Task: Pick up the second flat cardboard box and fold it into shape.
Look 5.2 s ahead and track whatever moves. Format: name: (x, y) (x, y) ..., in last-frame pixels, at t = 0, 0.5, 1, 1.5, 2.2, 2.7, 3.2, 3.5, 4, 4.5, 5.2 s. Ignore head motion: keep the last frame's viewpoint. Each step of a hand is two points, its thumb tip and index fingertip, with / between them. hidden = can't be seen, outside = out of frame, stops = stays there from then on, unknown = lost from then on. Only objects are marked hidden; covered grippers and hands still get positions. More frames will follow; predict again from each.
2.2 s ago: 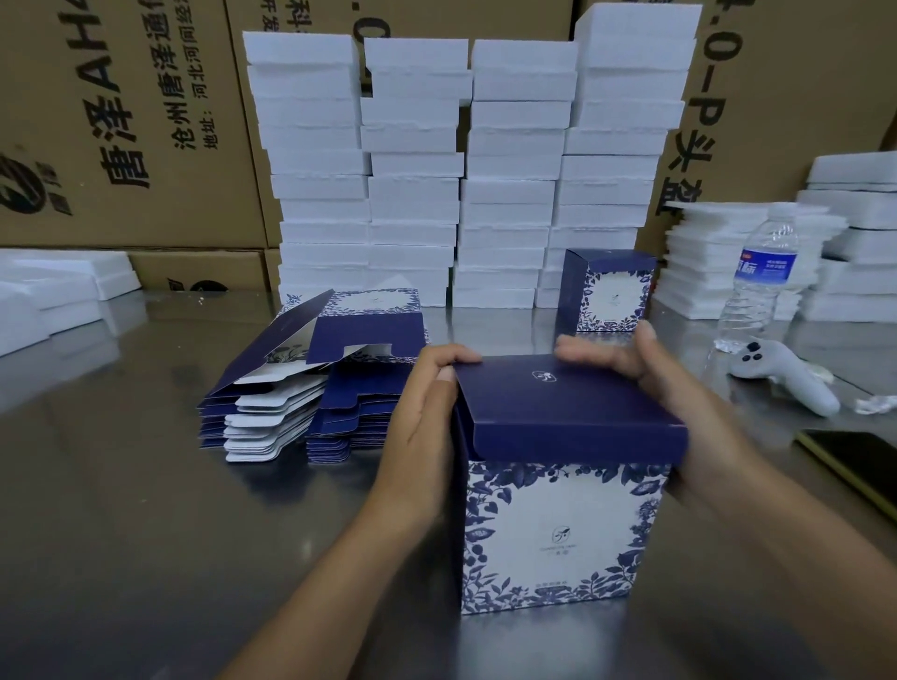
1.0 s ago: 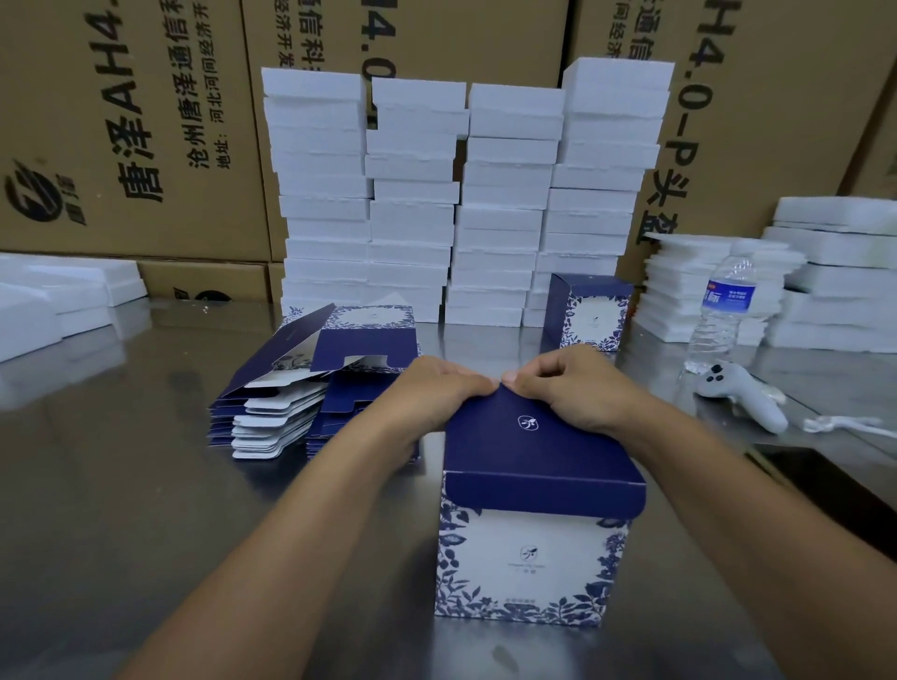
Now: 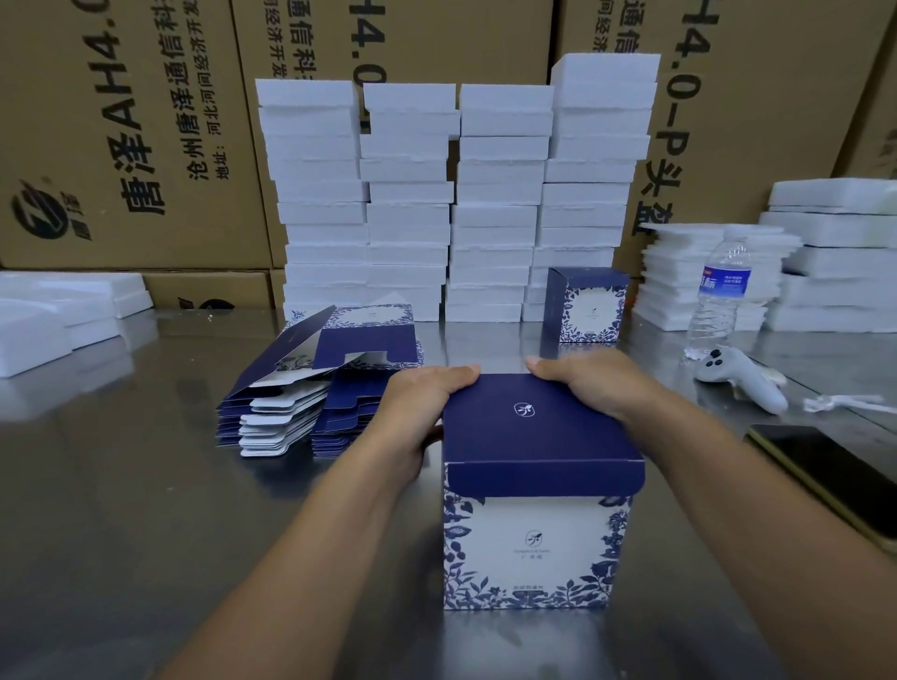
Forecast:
navy floral cardboard box: (535, 488) (537, 490) (540, 492) (550, 487) (536, 421) (542, 417) (543, 418) (544, 420) (546, 420) (542, 415) (527, 346)
left hand: (480, 367)/(484, 383) (474, 365)/(466, 376) (465, 365)/(457, 370) (474, 363)/(470, 374) (526, 384)/(521, 394) (506, 389)/(517, 377) (494, 385)/(516, 379) (489, 385)/(506, 379) (489, 387)/(512, 385) (504, 404)/(505, 368) (488, 440)/(490, 422)
right hand: (518, 362)/(530, 384) (540, 360)/(539, 385) (554, 357)/(553, 386) (555, 462)/(551, 450) (546, 388)/(544, 381) (550, 391)/(563, 377) (578, 387)/(571, 388) (607, 387)/(593, 389) (625, 380)/(588, 375) (543, 431)/(569, 366) (502, 377)/(549, 308)

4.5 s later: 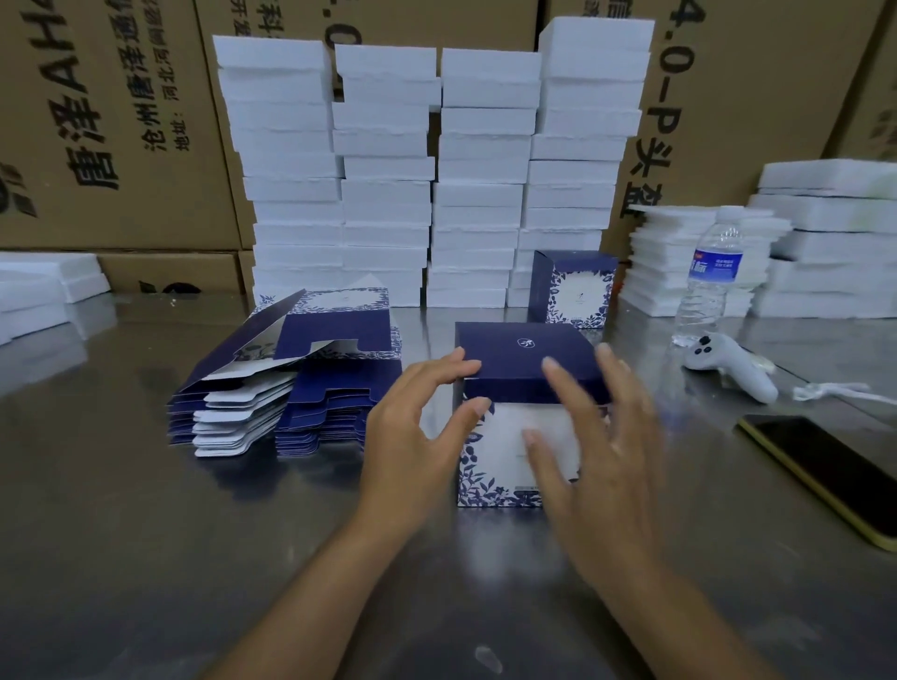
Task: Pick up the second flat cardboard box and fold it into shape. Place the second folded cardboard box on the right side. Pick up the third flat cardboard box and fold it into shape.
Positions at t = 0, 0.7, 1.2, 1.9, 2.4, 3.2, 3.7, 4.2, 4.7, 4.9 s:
navy floral cardboard box: (527, 411) (511, 333) (513, 307) (515, 278) stops
navy floral cardboard box: (297, 324) (297, 324) (297, 324) (297, 324) (371, 343) (521, 381) (511, 369) (495, 397) (504, 405) (495, 409)
left hand: (485, 399)/(486, 359) (469, 435)/(471, 416) unknown
right hand: (527, 427)/(557, 357) (485, 366)/(535, 292) unknown

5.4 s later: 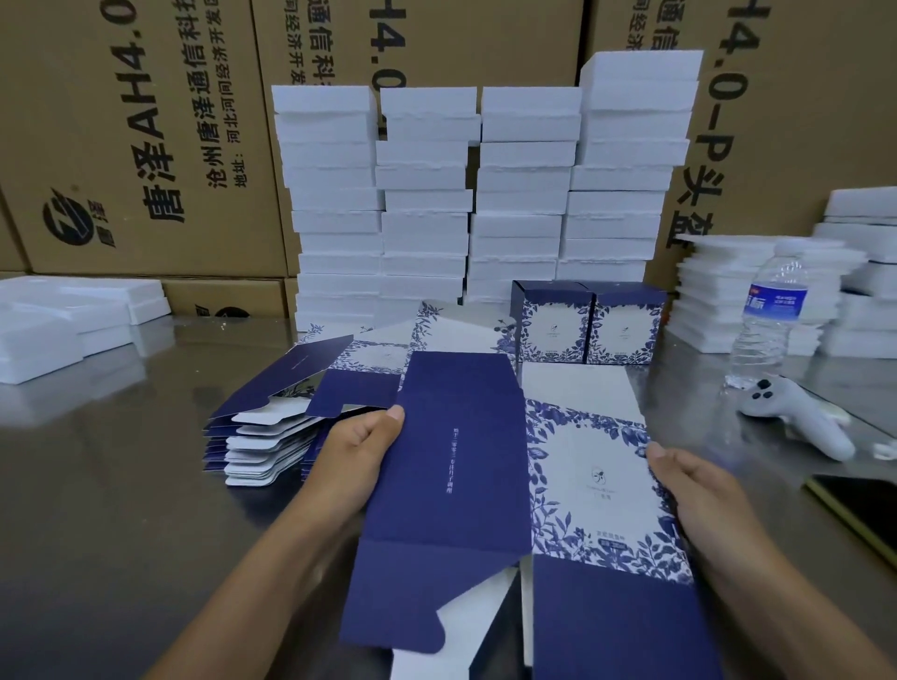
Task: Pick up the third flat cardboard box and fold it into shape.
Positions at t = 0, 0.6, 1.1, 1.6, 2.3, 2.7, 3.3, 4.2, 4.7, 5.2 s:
navy floral cardboard box: (524, 494) (526, 530) (520, 500) (540, 468) (528, 428) (551, 418) (524, 497) (523, 516) (524, 490) (542, 470)
left hand: (400, 405)/(427, 440) (405, 411)/(437, 437) (390, 394)/(429, 420) (422, 416)/(446, 448) (387, 387)/(436, 402) (460, 408)/(470, 392) (490, 491)/(407, 375) (393, 403)/(412, 447) (401, 402)/(413, 439) (415, 405)/(454, 434)
right hand: (636, 448)/(618, 472) (644, 444)/(631, 471) (632, 440)/(616, 471) (649, 440)/(640, 475) (627, 450)/(597, 475) unknown

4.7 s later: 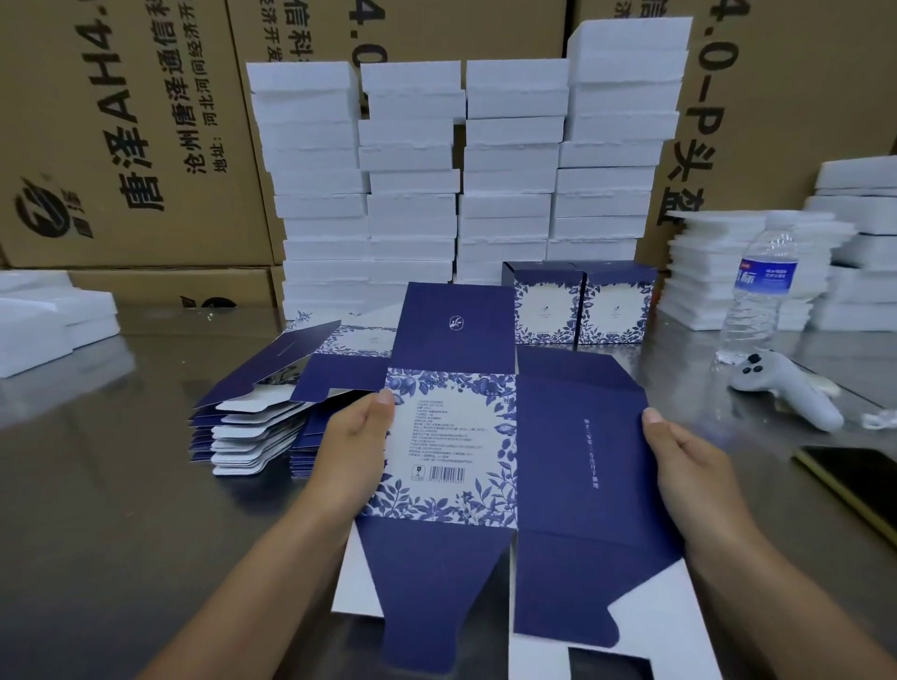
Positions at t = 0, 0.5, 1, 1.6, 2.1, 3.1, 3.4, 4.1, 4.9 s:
navy floral cardboard box: (514, 470) (532, 449) (510, 434) (506, 403) (512, 388) (533, 413) (516, 402) (507, 402) (510, 411)
left hand: (388, 385)/(401, 422) (402, 388)/(442, 416) (380, 387)/(409, 414) (377, 392)/(407, 409) (388, 388)/(429, 406) (450, 477)/(474, 392) (476, 482)/(445, 370) (464, 406)/(457, 383) (428, 389)/(430, 391)
right hand: (638, 410)/(617, 452) (663, 411)/(657, 454) (645, 416)/(631, 454) (630, 422)/(627, 463) (634, 416)/(623, 449) (587, 443)/(560, 425) (600, 434)/(568, 479) (606, 428)/(575, 476) (643, 407)/(594, 448)

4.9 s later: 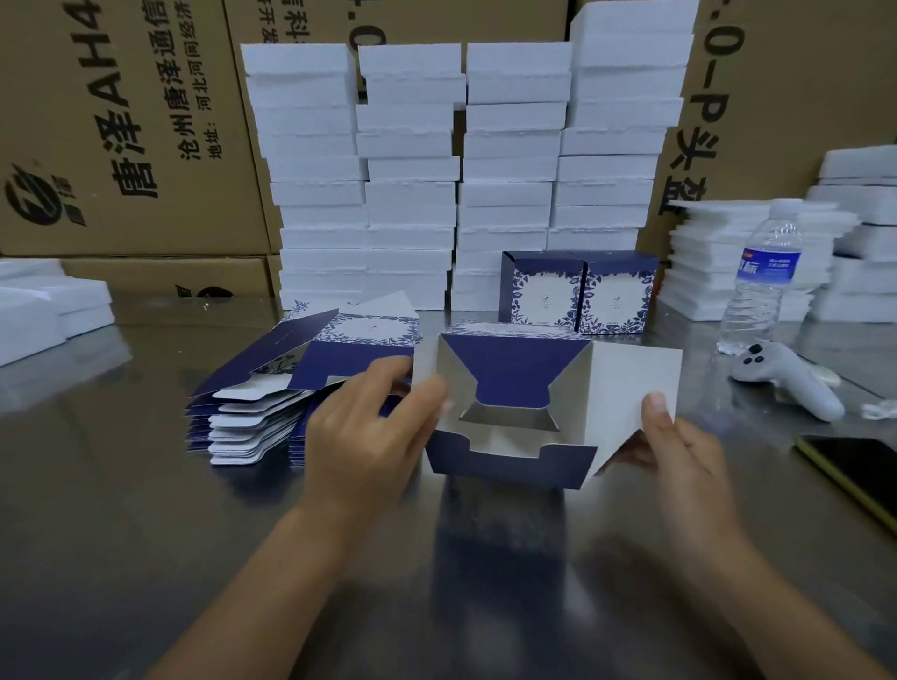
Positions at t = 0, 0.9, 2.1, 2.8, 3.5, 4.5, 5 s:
navy floral cardboard box: (513, 400) (520, 399) (545, 378) (528, 381) (534, 388) (530, 384) (531, 376)
left hand: (429, 376)/(431, 378) (471, 420)/(434, 358) (490, 431)/(448, 351) (486, 443)/(497, 471) (522, 453)/(519, 485) (521, 446)/(521, 475) (473, 401)/(500, 482)
right hand: (648, 395)/(596, 437) (653, 386)/(609, 413) (592, 424)/(589, 460) (565, 429)/(565, 470) (544, 457)/(571, 495) (540, 452)/(571, 488) (564, 428)/(574, 503)

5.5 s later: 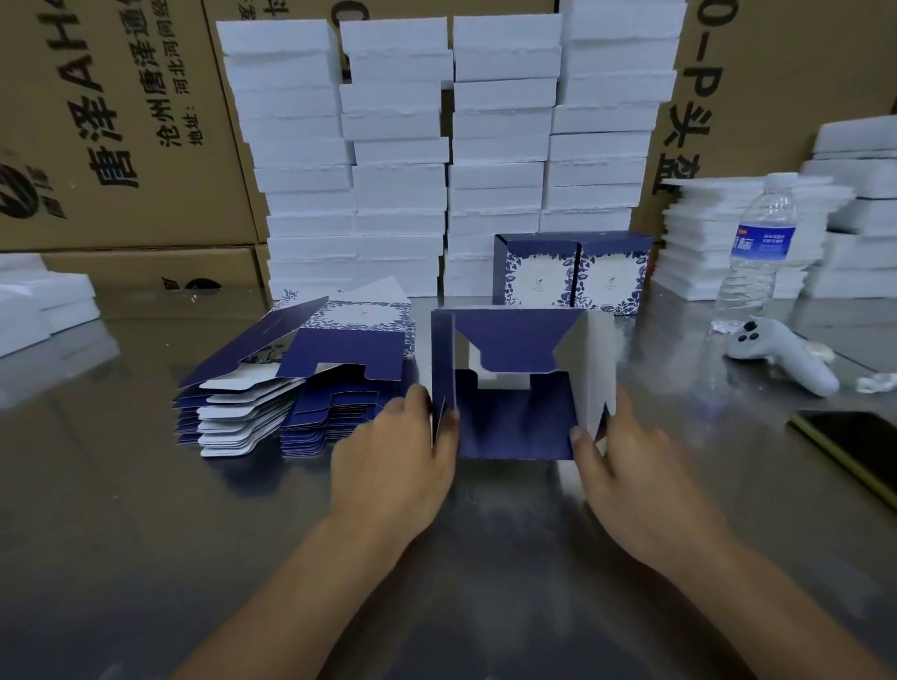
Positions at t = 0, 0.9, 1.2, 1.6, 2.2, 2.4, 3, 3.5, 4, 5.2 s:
navy floral cardboard box: (519, 381) (498, 400) (520, 404) (514, 402) (515, 399) (516, 399) (514, 398) (478, 394) (486, 393) (557, 426)
left hand: (456, 396)/(432, 409) (483, 370)/(447, 335) (521, 406)/(478, 356) (504, 394)/(473, 366) (513, 405)/(473, 367) (530, 426)/(476, 370) (506, 402)/(467, 366) (448, 359)/(424, 360) (449, 355)/(424, 358) (502, 407)/(467, 437)
right hand: (574, 422)/(587, 414) (571, 413)/(571, 413) (575, 396)/(598, 439) (566, 419)/(582, 444) (557, 427)/(578, 459) (558, 429)/(587, 474) (549, 462)/(595, 491) (542, 453)/(583, 486) (539, 456)/(585, 472) (610, 372)/(606, 373)

